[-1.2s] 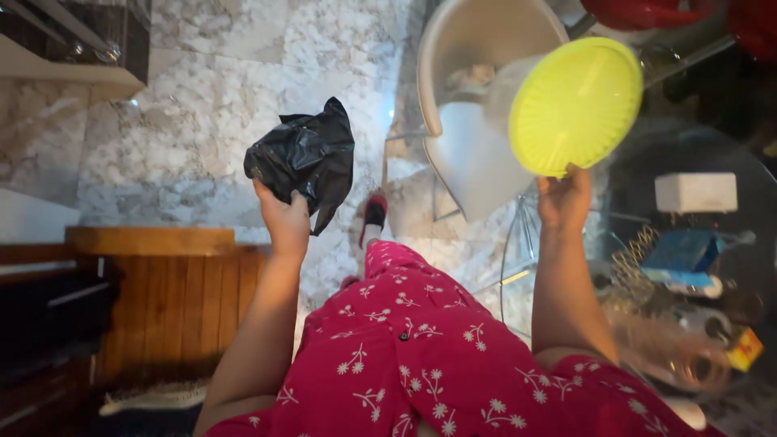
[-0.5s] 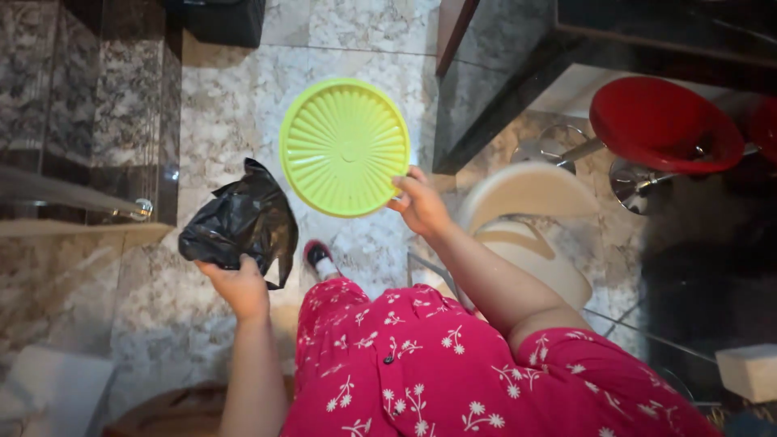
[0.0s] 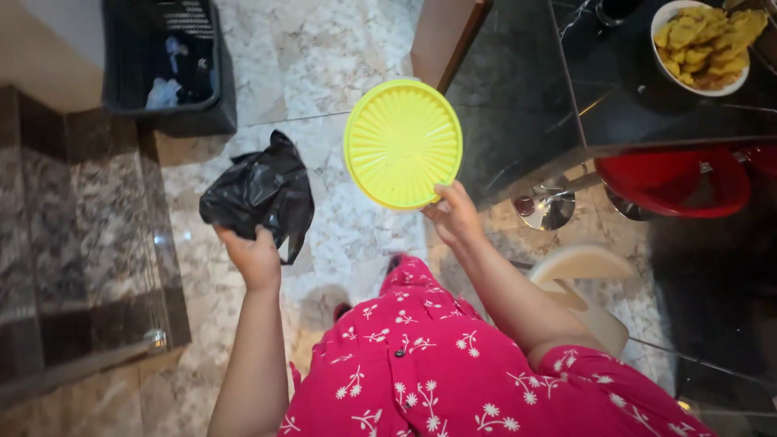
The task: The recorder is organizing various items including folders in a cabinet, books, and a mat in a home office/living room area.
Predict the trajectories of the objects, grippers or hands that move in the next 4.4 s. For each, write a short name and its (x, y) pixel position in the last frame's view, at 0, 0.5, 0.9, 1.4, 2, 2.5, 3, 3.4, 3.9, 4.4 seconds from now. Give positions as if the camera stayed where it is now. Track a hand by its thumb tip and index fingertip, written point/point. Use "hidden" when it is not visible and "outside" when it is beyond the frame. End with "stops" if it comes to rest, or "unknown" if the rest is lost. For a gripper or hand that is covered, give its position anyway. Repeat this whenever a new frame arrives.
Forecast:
black plastic bag: (261, 194) (287, 105) (281, 49) outside outside outside outside outside outside outside
plastic container with lime green lid: (403, 144) outside outside outside stops
left hand: (260, 228)/(216, 211) (276, 165)/(237, 143) (268, 119)/(236, 93) (309, 52)/(286, 20) (351, 22)/outside outside outside outside outside outside
right hand: (439, 188)/(435, 176) (463, 115)/(462, 111) (527, 62)/(525, 60) (506, 128)/(508, 129) (404, 26)/(402, 35) (431, 32)/(432, 25) (455, 55)/(457, 49) (440, 74)/(439, 74) (429, 80)/(425, 85) (389, 48)/(389, 50)

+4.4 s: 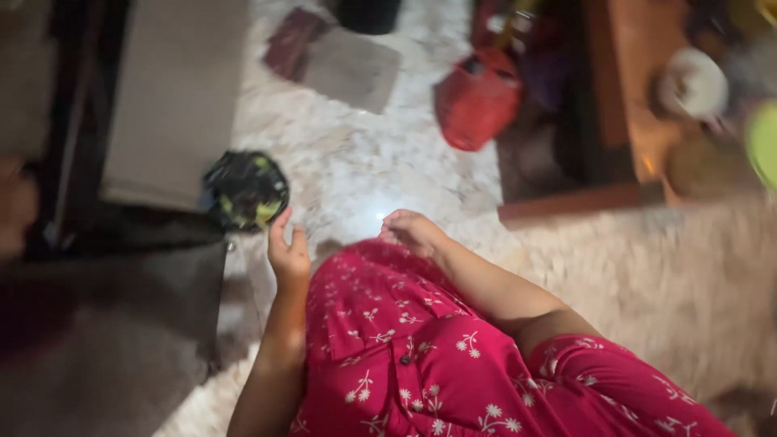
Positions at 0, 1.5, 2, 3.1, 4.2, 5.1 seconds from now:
olive brown cloth: hidden hidden hidden hidden (657, 137) (761, 234)
left hand: (298, 227)/(290, 211) (570, 217)/(580, 204) (623, 224)/(634, 213) (706, 189)/(714, 178) (604, 204)/(604, 184) (739, 255)/(750, 246)
right hand: (389, 222)/(389, 222) (632, 380)/(623, 360) (667, 416)/(658, 397) (750, 360)/(740, 346) (711, 388)/(697, 375) (738, 286)/(711, 272)

